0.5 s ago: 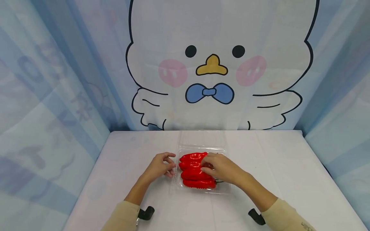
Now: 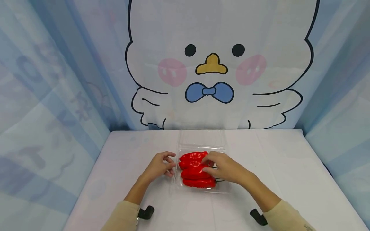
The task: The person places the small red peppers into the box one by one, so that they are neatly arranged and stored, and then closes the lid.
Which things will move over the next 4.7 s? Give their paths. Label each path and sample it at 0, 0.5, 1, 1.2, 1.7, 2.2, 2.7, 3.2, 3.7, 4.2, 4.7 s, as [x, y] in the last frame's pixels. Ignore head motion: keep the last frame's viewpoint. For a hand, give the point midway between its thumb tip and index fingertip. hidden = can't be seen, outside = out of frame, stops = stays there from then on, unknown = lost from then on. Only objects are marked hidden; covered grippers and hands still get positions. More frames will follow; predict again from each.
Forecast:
clear plastic box with hinged lid: [202, 165] [202, 165] [202, 165] [202, 165] [202, 165] [202, 165] [202, 163] [201, 161] stops
left hand: [177, 160] [178, 160] [177, 160] [177, 159] [177, 159] [177, 160] [177, 159] [177, 158] [176, 156] [174, 154] [173, 153]
right hand: [203, 167] [214, 151] [219, 142] [221, 137] [223, 136] [223, 134] [224, 131] [225, 122] [225, 130] [227, 147] [228, 157]

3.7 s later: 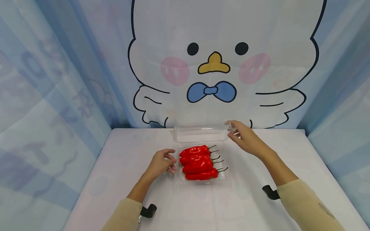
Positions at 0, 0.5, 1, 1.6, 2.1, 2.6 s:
small red pepper: [198, 166] [198, 166] [198, 166] [198, 166] [196, 159] [194, 155]
right hand: [228, 130] [230, 147] [230, 157] stops

